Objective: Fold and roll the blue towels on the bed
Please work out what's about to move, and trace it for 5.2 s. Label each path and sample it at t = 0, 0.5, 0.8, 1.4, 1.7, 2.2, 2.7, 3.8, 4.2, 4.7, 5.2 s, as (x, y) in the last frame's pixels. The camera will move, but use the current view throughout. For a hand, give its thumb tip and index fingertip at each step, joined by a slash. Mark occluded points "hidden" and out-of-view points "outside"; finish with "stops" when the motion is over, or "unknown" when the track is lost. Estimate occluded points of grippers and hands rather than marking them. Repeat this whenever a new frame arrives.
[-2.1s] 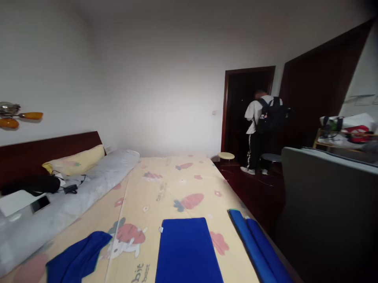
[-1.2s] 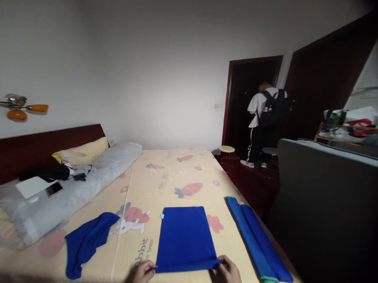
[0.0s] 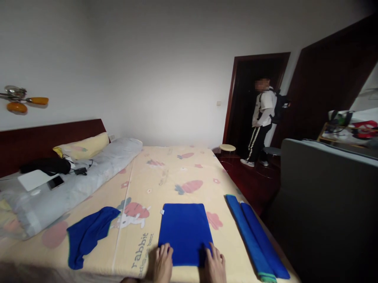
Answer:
dark blue towel: (185, 234) (185, 235) (185, 235) (184, 228) (185, 228) (185, 229) (185, 230) (186, 237) (186, 235) (185, 245) (185, 241)
left hand: (169, 259)/(173, 248) (162, 268)/(169, 251) (154, 265)/(165, 255) (155, 245)/(158, 243) (161, 245)/(165, 236) (164, 258)/(170, 242) (155, 254)/(165, 247) (169, 266)/(173, 247) (157, 261)/(167, 244) (154, 257)/(156, 252) (181, 269)/(185, 248)
right hand: (207, 257)/(203, 249) (210, 269)/(203, 255) (216, 266)/(205, 252) (213, 243)/(210, 240) (204, 250)/(201, 236) (210, 259)/(205, 244) (212, 252)/(204, 244) (206, 265)/(199, 248) (210, 256)/(204, 244) (214, 256)/(212, 249) (189, 266)/(184, 248)

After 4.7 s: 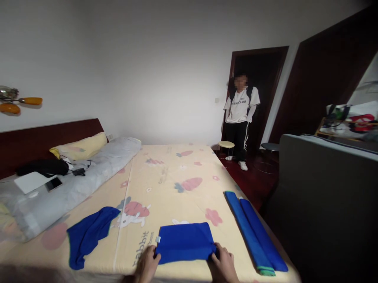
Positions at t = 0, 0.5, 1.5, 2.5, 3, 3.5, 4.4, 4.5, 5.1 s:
dark blue towel: (185, 242) (185, 239) (183, 245) (183, 241) (184, 238) (186, 247) (191, 246) (191, 249) (236, 182)
left hand: (155, 255)/(157, 249) (181, 266)/(185, 245) (156, 247)/(159, 241) (160, 256)/(168, 236) (159, 236)/(158, 232) (159, 258)/(162, 245) unknown
right hand: (213, 252)/(212, 245) (189, 263)/(184, 246) (212, 241)/(211, 235) (205, 246)/(197, 230) (209, 234)/(209, 236) (207, 232)/(209, 234) (187, 240)/(184, 221) (188, 242)/(184, 221) (246, 183)/(238, 178)

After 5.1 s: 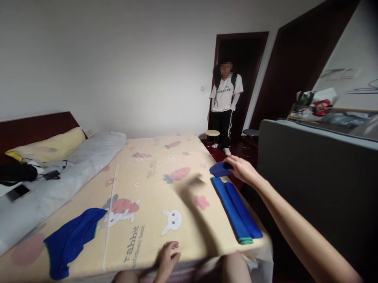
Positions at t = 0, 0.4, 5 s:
dark blue towel: (221, 169) (236, 206) hidden
right hand: (230, 169)/(223, 165) (252, 234)/(240, 226) unknown

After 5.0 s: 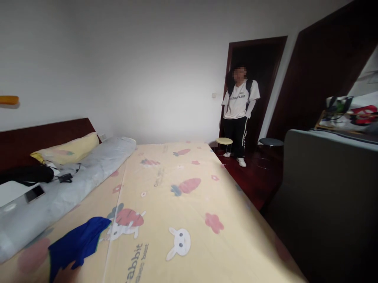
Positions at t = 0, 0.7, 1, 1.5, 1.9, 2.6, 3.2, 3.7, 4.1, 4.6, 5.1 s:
blue towel with green trim: (78, 244) (109, 234) (139, 230) (194, 268) (191, 274) (190, 270) (191, 254) (186, 253) (184, 246) (184, 225) (181, 185)

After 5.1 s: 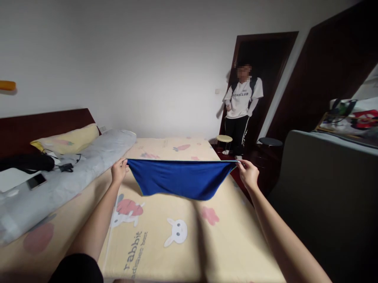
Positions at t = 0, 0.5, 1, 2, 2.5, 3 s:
blue towel with green trim: (182, 178) (185, 214) (186, 232) (187, 235) (183, 224) (185, 221)
left hand: (126, 160)/(127, 160) (130, 240)/(132, 239) (123, 269)/(128, 264) (144, 252)/(145, 239) (144, 200)/(145, 195) (145, 195)/(145, 196)
right hand: (237, 161)/(236, 161) (244, 241)/(242, 241) (255, 270)/(251, 267) (226, 256)/(226, 242) (216, 204)/(217, 197) (214, 203)/(215, 196)

